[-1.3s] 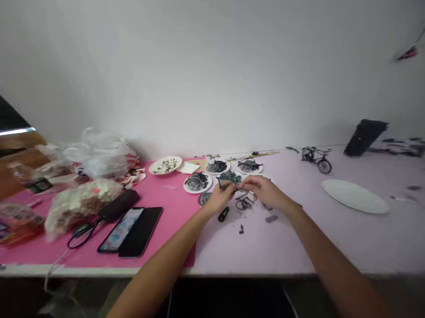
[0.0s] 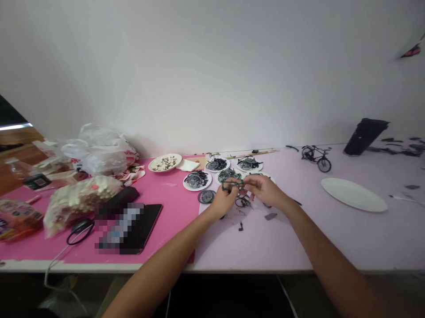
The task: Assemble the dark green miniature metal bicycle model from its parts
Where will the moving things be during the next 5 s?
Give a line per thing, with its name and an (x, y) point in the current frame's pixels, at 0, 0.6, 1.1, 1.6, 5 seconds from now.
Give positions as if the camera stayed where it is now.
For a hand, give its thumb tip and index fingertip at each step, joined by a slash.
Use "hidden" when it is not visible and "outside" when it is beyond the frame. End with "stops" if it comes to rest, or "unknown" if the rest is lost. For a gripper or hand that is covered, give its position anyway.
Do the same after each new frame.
dark green miniature bicycle frame: (233, 185) (230, 182) (232, 185) (232, 185) (234, 196)

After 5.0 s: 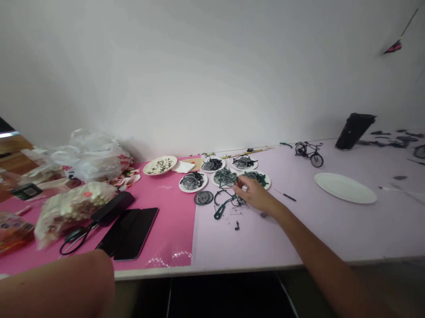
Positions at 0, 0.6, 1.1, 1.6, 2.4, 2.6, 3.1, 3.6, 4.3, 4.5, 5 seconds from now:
dark green miniature bicycle frame: (229, 196) (229, 196) (229, 197) (228, 191) (232, 179) (231, 177) (231, 178) (231, 179) (227, 189) stops

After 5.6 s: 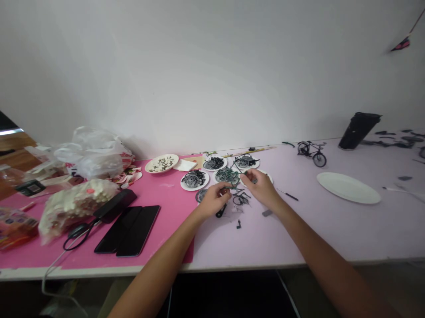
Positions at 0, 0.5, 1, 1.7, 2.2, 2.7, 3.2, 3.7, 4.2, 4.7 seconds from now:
dark green miniature bicycle frame: (236, 171) (236, 171) (233, 173) (231, 173) (232, 174) (242, 195) stops
left hand: (230, 196)/(234, 189) (232, 197)/(232, 190) (221, 189)/(221, 183) (219, 180)/(217, 184) (218, 181)/(214, 187) stops
right hand: (240, 175)/(247, 181) (240, 175)/(248, 183) (240, 182)/(239, 186) (239, 180)/(238, 182) (241, 186)/(237, 185) (243, 193)/(237, 196) (246, 195)/(239, 193) (247, 195)/(246, 199) (247, 199)/(248, 200) (251, 199)/(249, 202)

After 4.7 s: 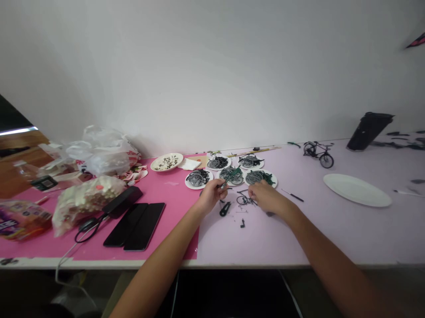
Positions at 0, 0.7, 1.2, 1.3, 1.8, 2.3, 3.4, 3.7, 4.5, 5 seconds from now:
dark green miniature bicycle frame: (247, 198) (247, 198) (247, 198) (247, 198) (247, 198) (246, 196) (236, 176) (236, 180) (238, 190) (231, 181)
left hand: (225, 181)/(219, 187) (225, 181)/(219, 187) (226, 181)/(220, 186) (226, 181)/(220, 186) (226, 182)/(220, 186) (224, 179)/(220, 184) (233, 186)/(231, 190) (228, 180)/(234, 183) (243, 193)/(238, 201) (231, 181)/(228, 189)
right hand: (255, 199)/(253, 202) (266, 198)/(255, 199) (265, 195)/(254, 194) (264, 194)/(254, 193) (252, 194)/(246, 197) (241, 203)/(244, 201) (245, 173)/(243, 176) (245, 173)/(241, 173) (237, 184)/(231, 184) (246, 179)/(246, 182)

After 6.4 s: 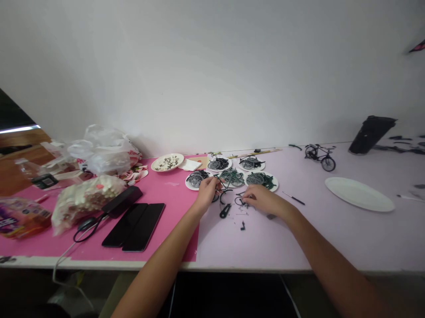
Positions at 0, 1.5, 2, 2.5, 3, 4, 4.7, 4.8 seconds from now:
left hand: (220, 181)/(224, 184) (233, 182)/(232, 187) (231, 181)/(231, 186) (234, 182)/(231, 188) (234, 183)/(231, 190) (238, 187)/(234, 193) stops
right hand: (238, 198)/(250, 204) (238, 196)/(237, 194) (243, 223)/(241, 223) (241, 213)/(247, 216) (241, 212)/(250, 215) (242, 213)/(247, 215) stops

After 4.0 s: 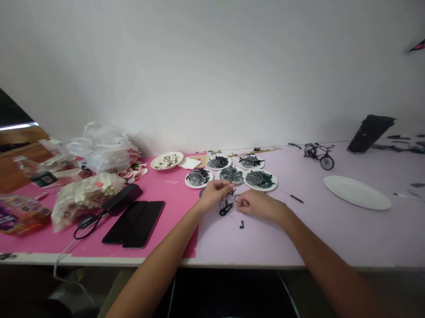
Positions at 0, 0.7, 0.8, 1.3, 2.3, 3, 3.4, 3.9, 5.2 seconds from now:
right hand: (241, 211)/(246, 213) (242, 211)/(245, 213) (240, 210)/(243, 212) (240, 181)/(242, 184) (239, 183)/(240, 185) (239, 184)/(239, 186) (240, 185)/(235, 186) (240, 188)/(237, 190) (240, 183)/(240, 184)

